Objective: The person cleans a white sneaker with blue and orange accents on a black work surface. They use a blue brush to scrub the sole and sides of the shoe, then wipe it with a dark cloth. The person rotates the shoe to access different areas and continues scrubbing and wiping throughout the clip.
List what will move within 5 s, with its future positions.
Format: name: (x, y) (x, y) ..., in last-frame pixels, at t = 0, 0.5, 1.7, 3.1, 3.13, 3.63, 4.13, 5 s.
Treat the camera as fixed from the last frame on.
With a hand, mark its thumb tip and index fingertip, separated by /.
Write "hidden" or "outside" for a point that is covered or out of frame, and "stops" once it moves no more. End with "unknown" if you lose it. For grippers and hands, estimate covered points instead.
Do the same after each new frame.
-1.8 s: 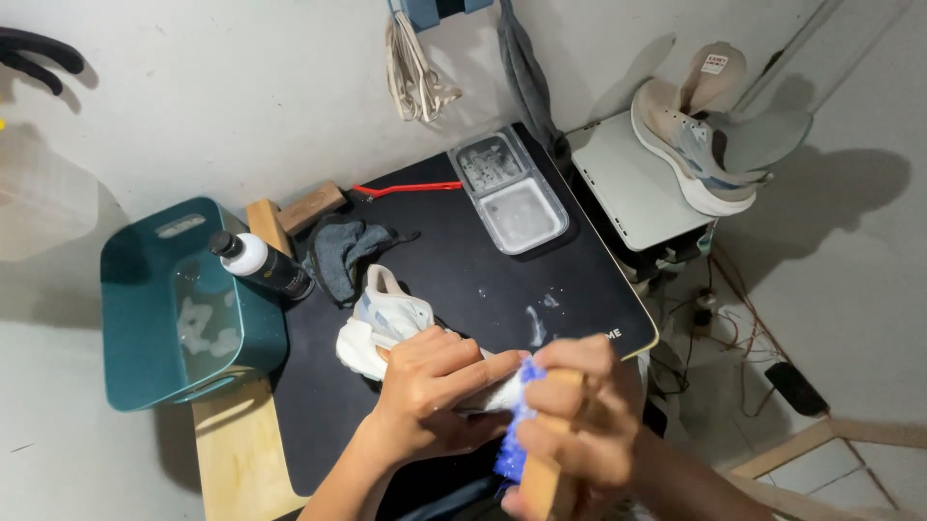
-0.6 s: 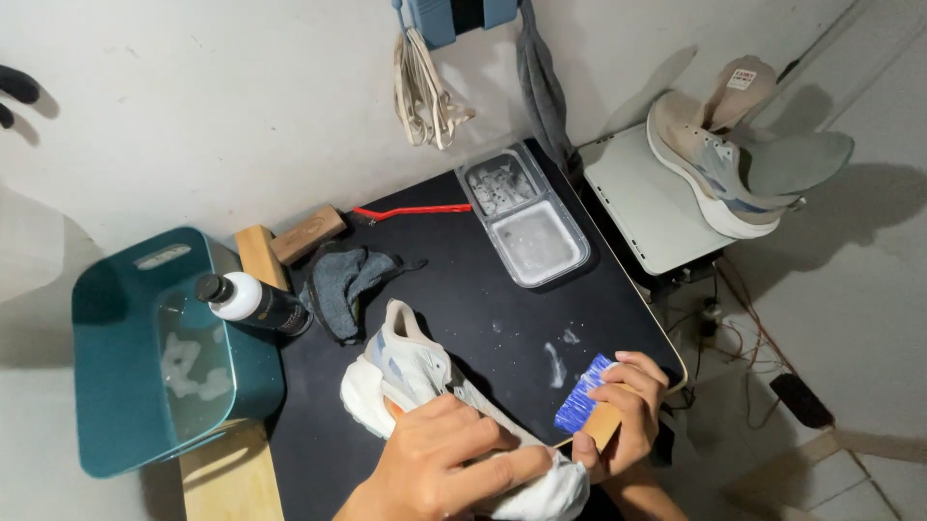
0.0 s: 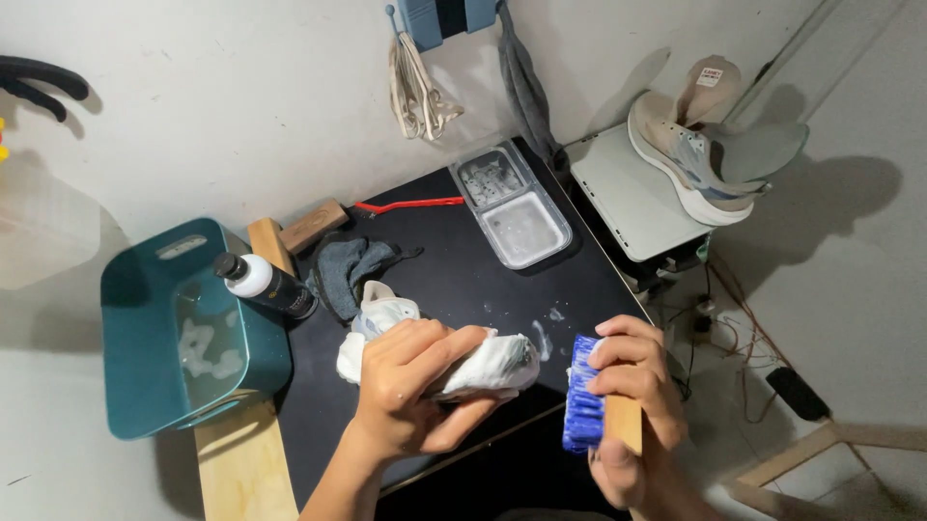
white sneaker with blue and orange accents: (427, 352) (426, 363) (440, 363) (443, 353) (441, 354) (435, 361) (454, 367) (370, 397)
wooden brush with blue bristles: (601, 402) (558, 416) (543, 437) (571, 383) (570, 384) (535, 445) (567, 370) (586, 322)
left hand: (501, 386)/(487, 340) (508, 415)/(497, 356) (520, 423)/(522, 367) (523, 427)/(518, 376) (523, 424)/(517, 376) (522, 417)/(519, 383) (504, 435)/(492, 381) (382, 452)/(333, 417)
right hand: (619, 442)/(592, 393) (546, 479)/(551, 416) (516, 487)/(538, 441) (566, 401)/(563, 370) (559, 420)/(561, 385) (547, 468)/(537, 453) (581, 400)/(565, 368) (557, 347)/(590, 321)

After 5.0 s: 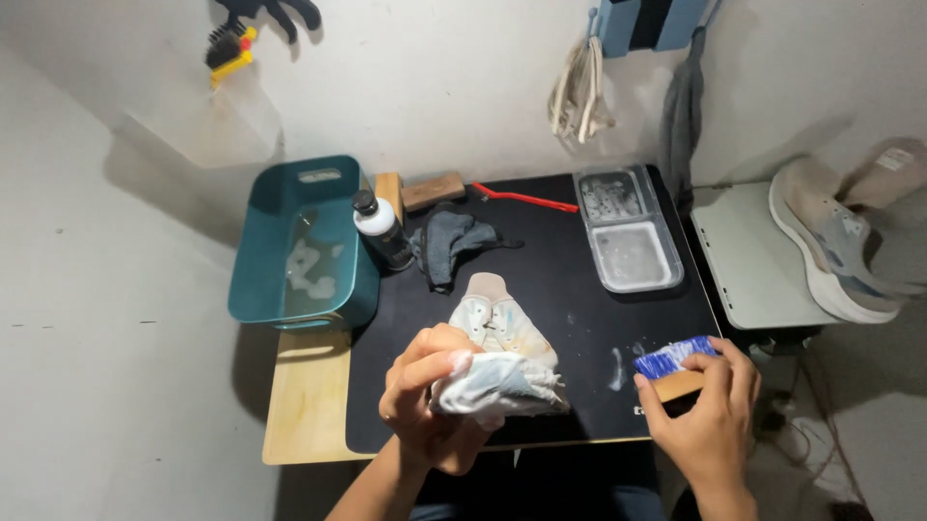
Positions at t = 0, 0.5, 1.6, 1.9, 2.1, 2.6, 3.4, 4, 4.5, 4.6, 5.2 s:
white sneaker with blue and orange accents: (495, 355) (456, 381) (392, 371) (477, 347) (505, 356) (560, 368) (522, 381) (550, 413) (475, 362) (481, 358) (495, 396)
wooden brush with blue bristles: (678, 368) (681, 332) (692, 353) stops
dark gray cloth: (455, 242) (455, 242) (461, 255) (627, 311) (578, 347) (626, 314) (607, 370) (662, 394) (670, 427) (664, 427) (642, 483)
left hand: (489, 408)/(462, 360) (414, 444)/(379, 402) (381, 414)/(353, 341) (489, 360)/(463, 299) (563, 362)/(553, 310) (625, 399)/(604, 341) (618, 422)/(576, 415) (615, 467)/(589, 393) (584, 349)/(584, 288) (581, 330)/(591, 301) (614, 520)/(626, 434)
right hand: (644, 380)/(691, 367) (633, 351)/(698, 339) (462, 237)/(462, 235) (693, 295)/(653, 276) (579, 353)/(577, 301) (668, 292)/(604, 302) (631, 368)/(606, 319) (683, 383)/(653, 357) (738, 415)/(709, 386) (731, 415)/(705, 385) (683, 477)/(657, 436)

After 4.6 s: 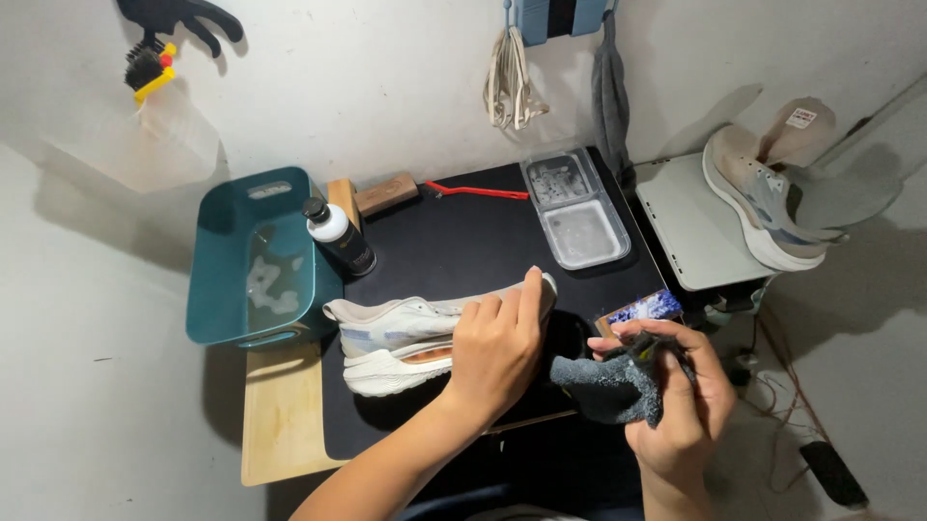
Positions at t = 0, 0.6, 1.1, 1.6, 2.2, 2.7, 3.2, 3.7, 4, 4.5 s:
white sneaker with blue and orange accents: (437, 339) (455, 373) (455, 373) (461, 369) (469, 383) (460, 395) (452, 376) stops
dark gray cloth: (616, 381) (597, 432) (613, 484) (690, 413) (667, 406) (607, 376) (480, 375) (496, 351) (505, 393) (513, 367)
left hand: (528, 299)/(534, 272) (572, 467)/(578, 388) (602, 494)/(607, 428) (454, 419)/(447, 408) (466, 423)/(447, 382) (449, 427)/(443, 363) (442, 386)/(451, 334) stops
right hand: (665, 355)/(642, 333) (632, 419)/(607, 388) (605, 493)/(640, 455) (695, 403)/(712, 379) (677, 399)/(683, 368) (624, 372)/(632, 336) (470, 398)/(476, 364) (500, 358)/(497, 342) (519, 403)/(511, 385) (522, 382)/(512, 364)

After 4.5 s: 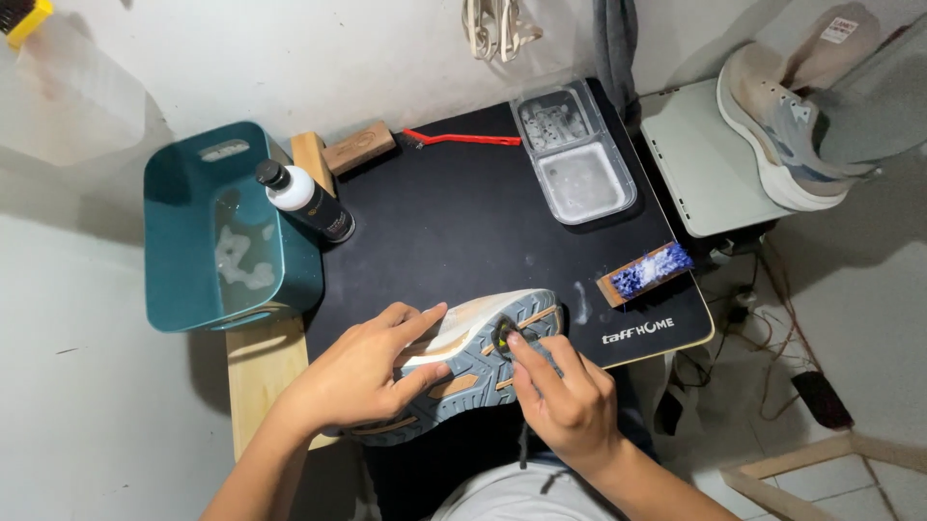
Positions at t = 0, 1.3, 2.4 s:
dark gray cloth: (514, 343) (498, 336) (503, 389)
right hand: (525, 358)/(514, 340) (499, 352)/(493, 336) (521, 401)/(500, 384)

